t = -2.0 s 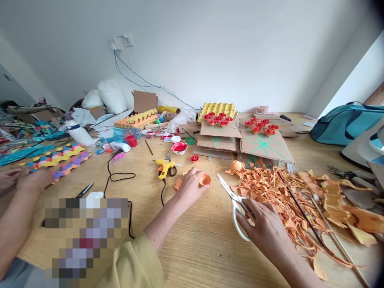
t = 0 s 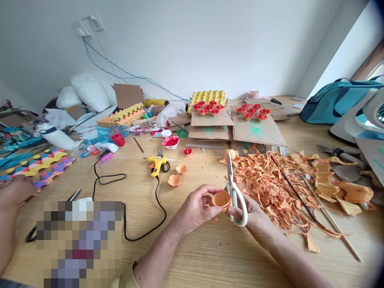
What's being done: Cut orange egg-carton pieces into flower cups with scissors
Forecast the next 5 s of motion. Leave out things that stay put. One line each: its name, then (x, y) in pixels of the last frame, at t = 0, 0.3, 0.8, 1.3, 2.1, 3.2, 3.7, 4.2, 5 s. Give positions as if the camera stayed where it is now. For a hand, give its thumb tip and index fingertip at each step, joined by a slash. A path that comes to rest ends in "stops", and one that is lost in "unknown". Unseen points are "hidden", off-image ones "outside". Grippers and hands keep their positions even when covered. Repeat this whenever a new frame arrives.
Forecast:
white-handled scissors: (234, 192) (236, 190) (240, 189) (239, 190) (241, 188) (235, 193) (235, 193) (238, 191) (241, 189)
orange egg-carton cup: (223, 204) (225, 202) (227, 200) (226, 201) (227, 197) (222, 205) (221, 205) (225, 201) (226, 198)
orange egg-carton cup: (221, 198) (216, 193) (205, 190) (205, 190) (206, 191) (221, 202) (221, 202) (225, 197) (226, 195)
orange egg-carton cup: hidden (224, 200) (227, 196) (225, 197) (197, 182) stops
left hand: (227, 208)/(222, 195) (216, 198)/(217, 187) (205, 196)/(205, 185) (220, 206)/(224, 206) (200, 187)/(201, 181) (225, 215)/(223, 195) (226, 216)/(223, 195) (229, 215)/(222, 188) (199, 186)/(199, 171)
right hand: (227, 210)/(225, 200) (228, 207)/(226, 202) (232, 205)/(229, 197) (228, 206)/(228, 198) (230, 203)/(227, 193) (226, 213)/(223, 197) (226, 211)/(225, 199) (233, 203)/(224, 194) (232, 200)/(226, 193)

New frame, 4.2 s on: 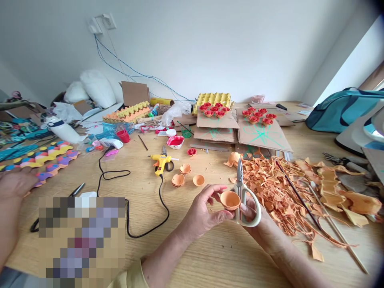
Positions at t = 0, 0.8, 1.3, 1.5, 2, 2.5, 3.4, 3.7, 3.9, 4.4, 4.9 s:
orange egg-carton cup: (230, 203) (231, 200) (229, 199) (229, 201) (228, 204) (226, 205) (205, 187) (207, 188) (208, 189) (211, 191) (214, 193)
orange egg-carton cup: (199, 181) (201, 181) (210, 185) (223, 198) (227, 201) (225, 201) (205, 185) (209, 191) (208, 190) (207, 189) (205, 186)
left hand: (236, 217)/(227, 190) (202, 186)/(204, 171) (214, 190)/(212, 178) (231, 211)/(227, 190) (235, 215)/(231, 193) (233, 211)/(230, 195) (210, 188)/(209, 179) (211, 194)/(214, 184) (209, 193)/(212, 184) (208, 192)/(211, 184) (208, 188)/(209, 178)
right hand: (239, 205)/(229, 197) (238, 203)/(230, 195) (234, 204)/(232, 198) (231, 208)/(230, 200) (233, 210)/(229, 197) (233, 207)/(225, 197) (235, 204)/(230, 193) (231, 210)/(231, 199) stops

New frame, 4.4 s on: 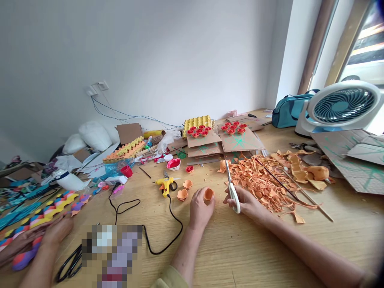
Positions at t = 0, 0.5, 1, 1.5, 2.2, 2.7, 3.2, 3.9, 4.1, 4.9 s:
white-handled scissors: (232, 189) (232, 188) (233, 187) (233, 189) (234, 184) (235, 184) (233, 187) (231, 209) stops
orange egg-carton cup: (212, 195) (214, 196) (213, 196) (228, 200) (229, 197) (230, 197) (224, 196) (206, 190) (206, 190) (206, 187)
orange egg-carton cup: (208, 194) (205, 192) (213, 193) (216, 195) (207, 189) stops
left hand: (210, 197)/(211, 190) (209, 193)/(207, 185) (218, 198)/(214, 185) (228, 207)/(222, 189) (207, 195)/(210, 194) (211, 194)/(214, 188) (221, 195)/(223, 191) (199, 184)/(206, 188) (200, 186)/(205, 188) (205, 187)/(204, 182)
right hand: (226, 202)/(227, 196) (227, 201)/(228, 196) (228, 199)/(229, 195) (227, 200)/(230, 196) (230, 195)/(233, 193) (230, 196)/(233, 193) (227, 197)/(230, 195) (228, 210)/(230, 220) (227, 209)/(231, 222) (223, 213)/(232, 221)

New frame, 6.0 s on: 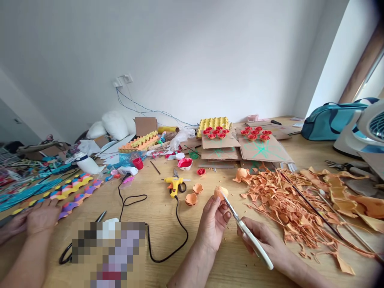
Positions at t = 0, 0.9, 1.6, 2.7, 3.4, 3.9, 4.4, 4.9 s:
white-handled scissors: (243, 226) (242, 228) (242, 231) (240, 232) (245, 227) (240, 235) (243, 228) (245, 228)
orange egg-carton cup: (221, 193) (220, 194) (220, 195) (213, 189) (215, 197) (212, 200) (220, 192) (221, 193)
left hand: (219, 197)/(220, 198) (226, 198)/(225, 200) (230, 198)/(226, 202) (213, 193)/(211, 195) (207, 191)/(208, 192) (207, 191)/(207, 195) (216, 197)/(218, 198) (220, 200)/(223, 202)
right hand: (240, 233)/(244, 242) (238, 231)/(245, 243) (237, 233)/(247, 246) (235, 237)/(245, 248) (240, 231)/(246, 244) (237, 244)/(244, 252) (239, 234)/(245, 242) (245, 239)/(243, 237)

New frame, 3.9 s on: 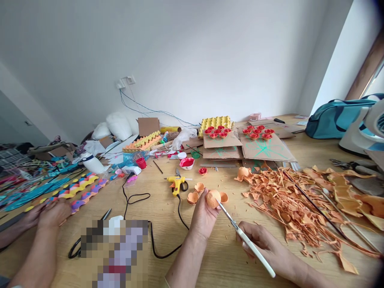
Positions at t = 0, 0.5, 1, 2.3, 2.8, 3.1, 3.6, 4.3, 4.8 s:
white-handled scissors: (241, 233) (244, 226) stops
orange egg-carton cup: (213, 198) (220, 190) (221, 191) (223, 191) stops
left hand: (208, 189)/(208, 193) (217, 196)/(219, 197) (221, 198)/(224, 200) (224, 197)/(226, 203) (224, 197)/(226, 203) (224, 197)/(226, 203) (225, 197)/(227, 203) (224, 197)/(226, 201) (235, 195)/(232, 197)
right hand: (237, 241)/(245, 250) (240, 231)/(246, 240) (246, 236)/(244, 235) (247, 233)/(242, 229) (246, 233)/(242, 228) (246, 233)/(243, 230) (245, 232)/(245, 233) (244, 231)/(247, 238) (244, 229)/(249, 239)

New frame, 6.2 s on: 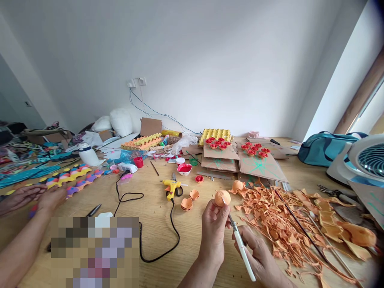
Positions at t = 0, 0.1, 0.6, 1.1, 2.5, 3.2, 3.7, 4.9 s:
orange egg-carton cup: (223, 198) (222, 198) (219, 199) (210, 195) (221, 199) stops
left hand: (229, 204)/(226, 209) (228, 203)/(226, 209) (226, 202)/(225, 206) (211, 199)/(211, 204) (222, 206)/(222, 207) (223, 207)/(223, 209) (223, 205)/(224, 209) (223, 205)/(221, 206)

